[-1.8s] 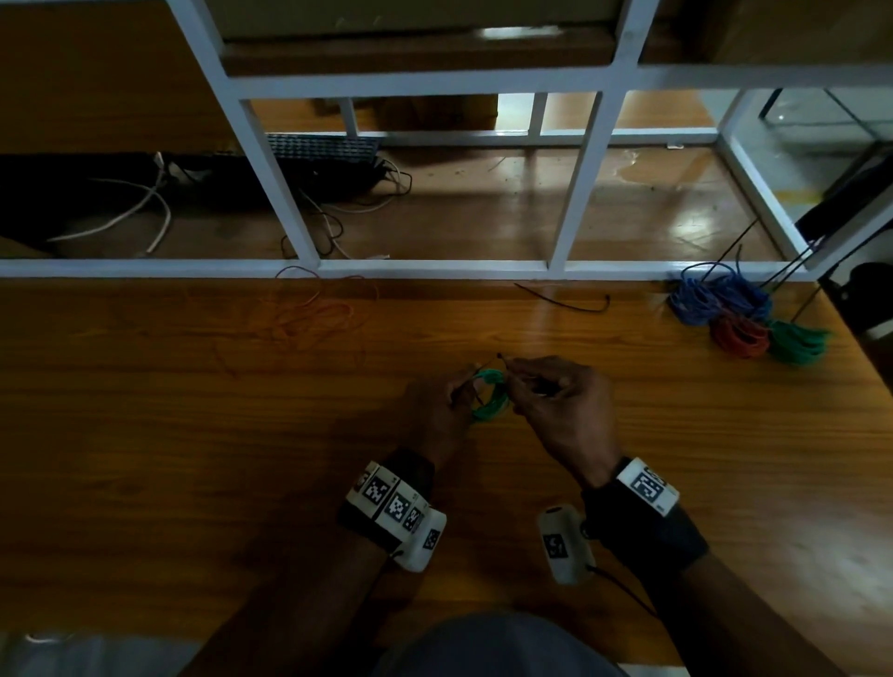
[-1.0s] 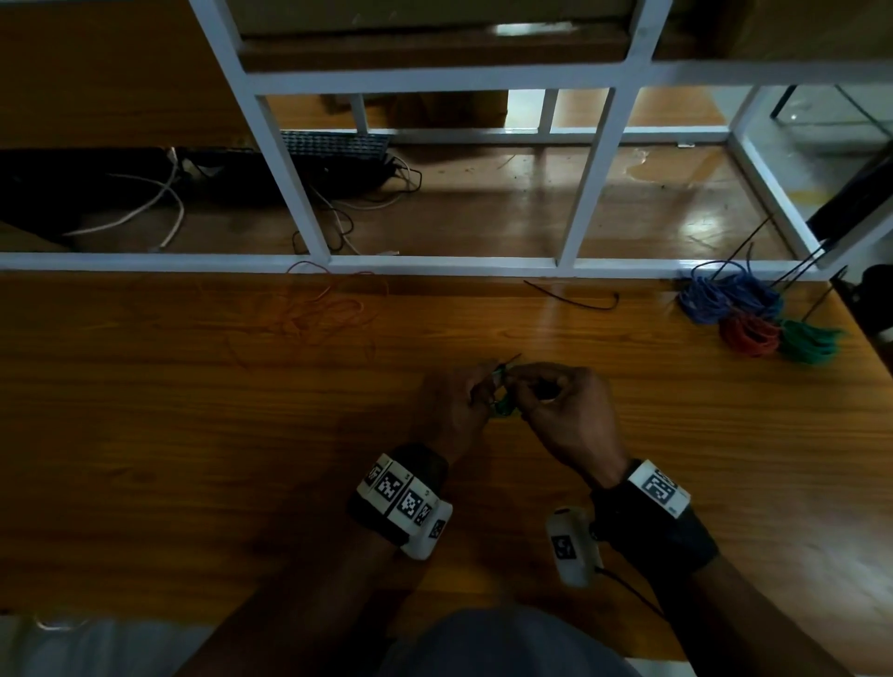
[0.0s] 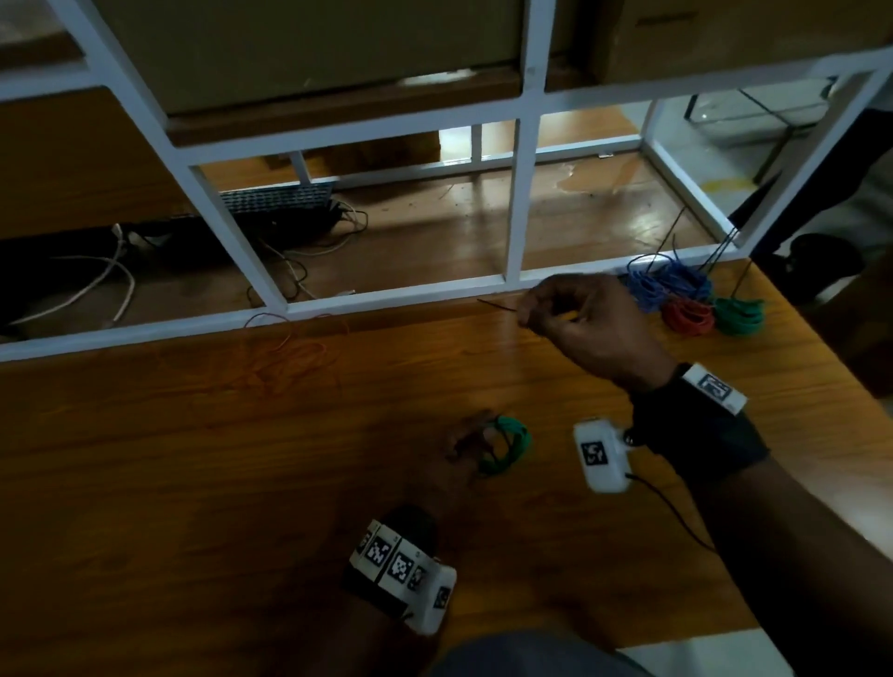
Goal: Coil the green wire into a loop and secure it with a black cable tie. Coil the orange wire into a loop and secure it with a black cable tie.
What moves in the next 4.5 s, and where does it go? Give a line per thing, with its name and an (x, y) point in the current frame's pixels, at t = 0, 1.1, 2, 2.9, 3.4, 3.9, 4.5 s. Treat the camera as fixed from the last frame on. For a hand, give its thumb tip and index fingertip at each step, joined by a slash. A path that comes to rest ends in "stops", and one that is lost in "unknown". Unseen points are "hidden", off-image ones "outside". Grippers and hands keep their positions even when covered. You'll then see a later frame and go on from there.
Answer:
green wire coil: (507, 442) (505, 403) (518, 391) (576, 371) (727, 347) (728, 336) hidden
black cable tie: (491, 444) (511, 370) (527, 395) (608, 377) hidden hidden hidden
left hand: (493, 436)/(503, 414) (500, 382)/(496, 378) (515, 392)/(519, 393) (563, 347)/(564, 340) (693, 337)/(661, 320) (575, 349)/(569, 340) (255, 434)/(257, 425)
right hand: (529, 312)/(524, 314) (546, 306)/(548, 316) (526, 398)/(528, 424) (608, 376)/(599, 371) (747, 360)/(734, 363) (726, 356)/(711, 380) (325, 412)/(334, 396)

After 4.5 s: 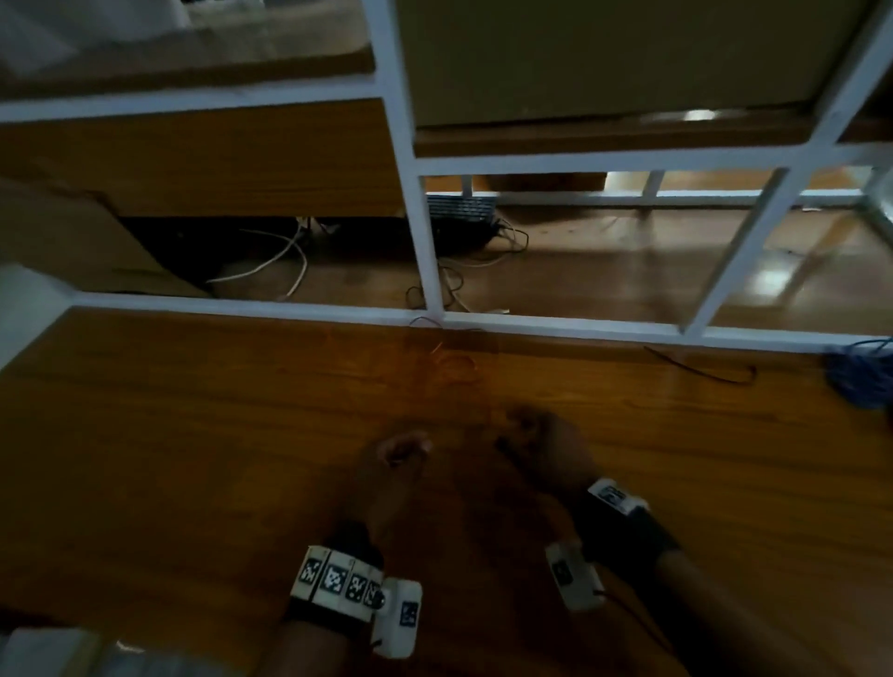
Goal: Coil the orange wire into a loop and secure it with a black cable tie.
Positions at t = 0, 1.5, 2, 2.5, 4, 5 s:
thin orange wire: (449, 374) (427, 412) (405, 384) (462, 466) (471, 442) (470, 462)
left hand: (427, 442)/(428, 433) (389, 453)/(385, 397) unknown
right hand: (493, 437)/(499, 420) (424, 424)/(430, 437) (510, 396)/(534, 399) (533, 418)/(542, 408) (463, 464)/(459, 445) (485, 490)/(494, 526)

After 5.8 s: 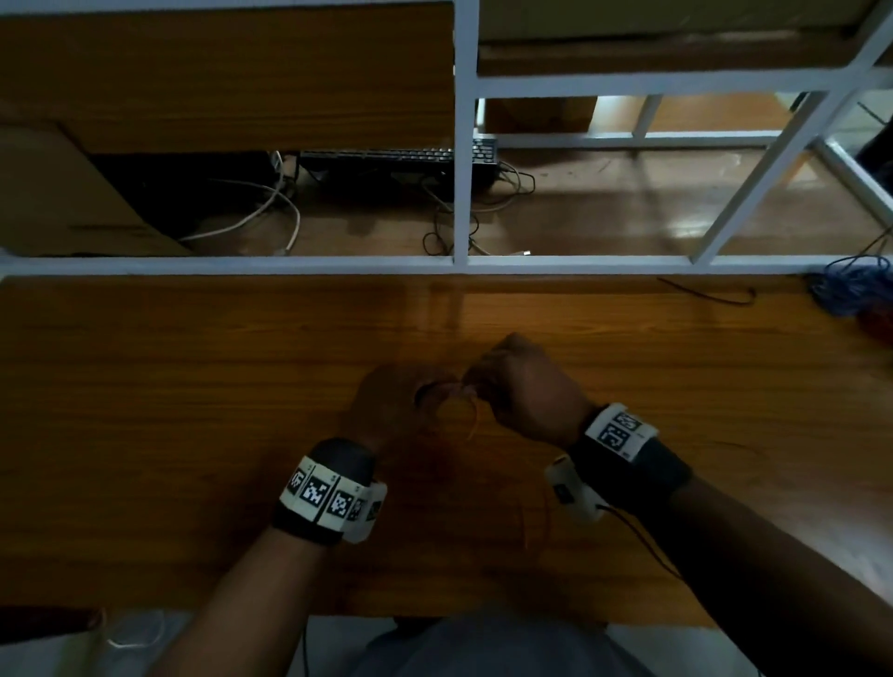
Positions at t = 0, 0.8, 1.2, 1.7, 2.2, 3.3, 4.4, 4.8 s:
thin orange wire: (458, 409) (404, 390) (400, 385) (364, 397) (423, 370) (397, 351) (405, 368) (413, 330)
left hand: (451, 383)/(458, 375) (358, 379)/(352, 375) (378, 367)/(377, 369) (344, 348)/(342, 348) (417, 382)/(421, 392) (341, 373)/(361, 363) (403, 365)/(404, 368) (355, 340)/(353, 352)
right hand: (480, 391)/(469, 396) (651, 336)/(639, 323) (497, 377)/(495, 348) (387, 456)/(395, 447) (486, 367)/(456, 362) (476, 332)/(452, 317) (418, 359)/(411, 363) (476, 313)/(457, 315)

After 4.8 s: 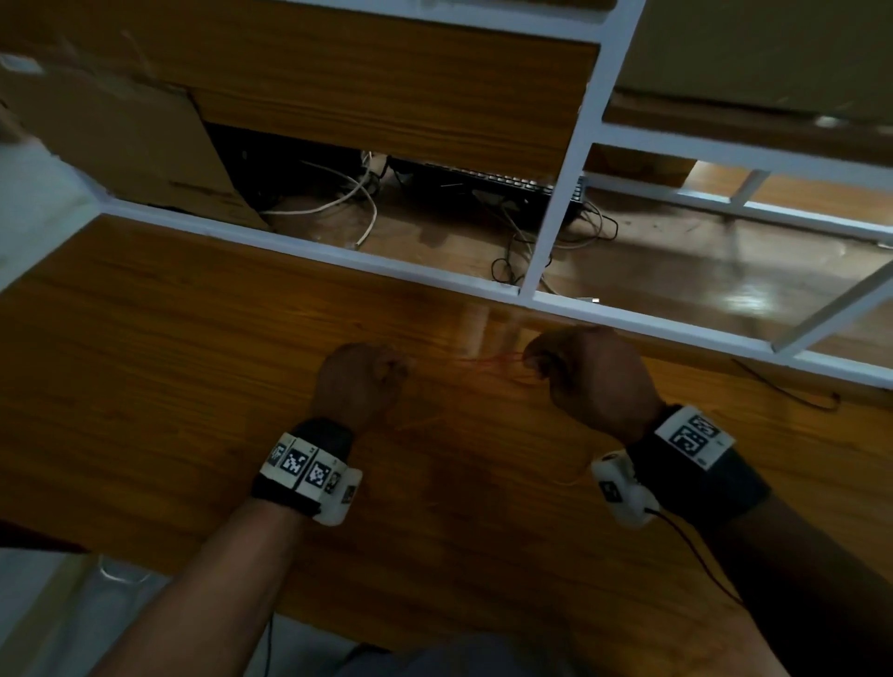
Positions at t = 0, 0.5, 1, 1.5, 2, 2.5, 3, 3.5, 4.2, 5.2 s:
thin orange wire: (474, 363) (497, 381) (488, 383) (502, 379) (514, 375) (479, 396) (489, 350) (439, 362) (465, 351) (464, 379)
left hand: (413, 359)/(406, 368) (487, 377)/(473, 360) (490, 366)/(488, 357) (488, 379)/(490, 358) (442, 380)/(436, 391) (449, 374)/(446, 386) (394, 362)/(393, 375) (437, 370)/(421, 383) (415, 364)/(428, 357) (460, 372)/(460, 379)
right hand: (544, 362)/(524, 360) (531, 386)/(513, 374) (527, 391)/(509, 379) (536, 391)/(522, 379) (621, 376)/(606, 368) (503, 395)/(502, 353) (575, 341)/(562, 348) (541, 379)/(535, 328) (492, 368)/(497, 368) (481, 390)/(464, 386)

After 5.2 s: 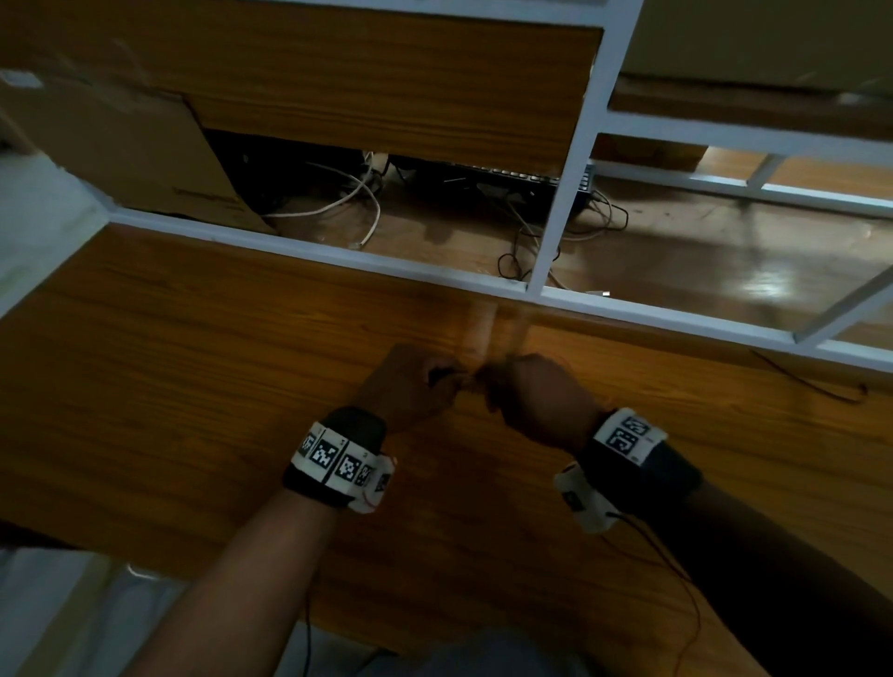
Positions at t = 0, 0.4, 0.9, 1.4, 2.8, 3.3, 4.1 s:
thin orange wire: (472, 381) (543, 338) (483, 374) (497, 379) (643, 437) (642, 418) (546, 393)
left hand: (467, 375)/(467, 381) (435, 363)/(432, 380) (474, 376)/(477, 374) (471, 396)/(486, 371) (396, 334)/(396, 337) (421, 348)/(421, 355) (495, 411)/(488, 371)
right hand: (489, 392)/(472, 388) (634, 329)/(614, 331) (502, 385)/(487, 390) (533, 380)/(504, 372) (554, 427)/(550, 386) (488, 376)/(482, 389) (600, 396)/(576, 393)

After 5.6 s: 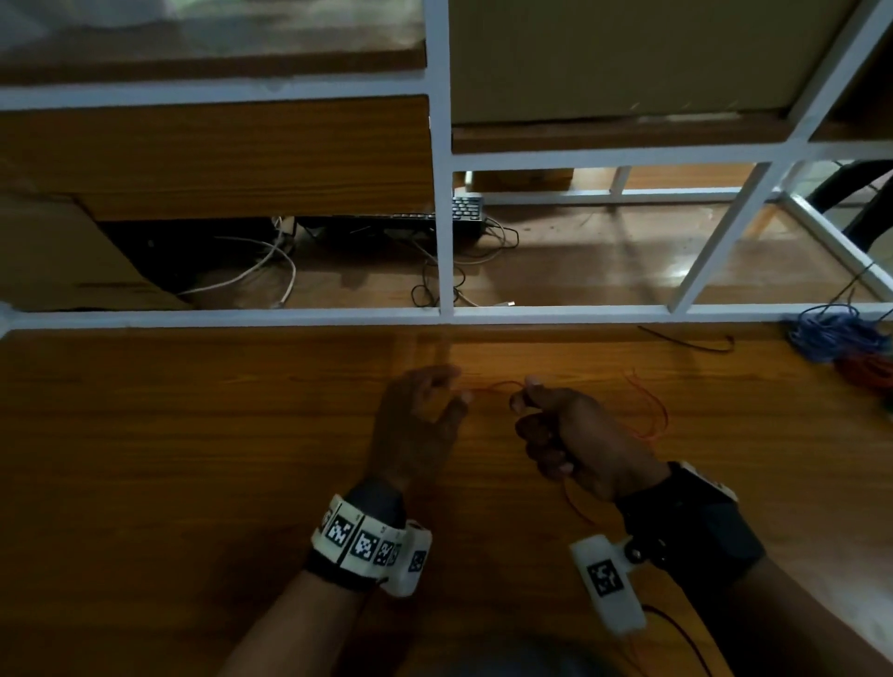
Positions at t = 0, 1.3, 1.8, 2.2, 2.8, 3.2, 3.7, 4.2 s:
thin orange wire: (537, 391) (553, 382) (481, 416) (506, 344) (557, 346) (460, 416) (489, 341) (591, 342)
left hand: (469, 391)/(463, 379) (473, 413)/(475, 423) (450, 371)/(455, 366) (477, 363)/(486, 376) (425, 379)/(425, 380) (375, 286)/(380, 287) (463, 330)/(473, 352) (432, 393)/(432, 401)
right hand: (531, 373)/(518, 410) (552, 327)/(533, 314) (480, 433)/(474, 451) (523, 318)/(509, 304) (567, 348)/(549, 345) (456, 422)/(448, 451) (483, 308)/(451, 294) (616, 289)/(599, 278)

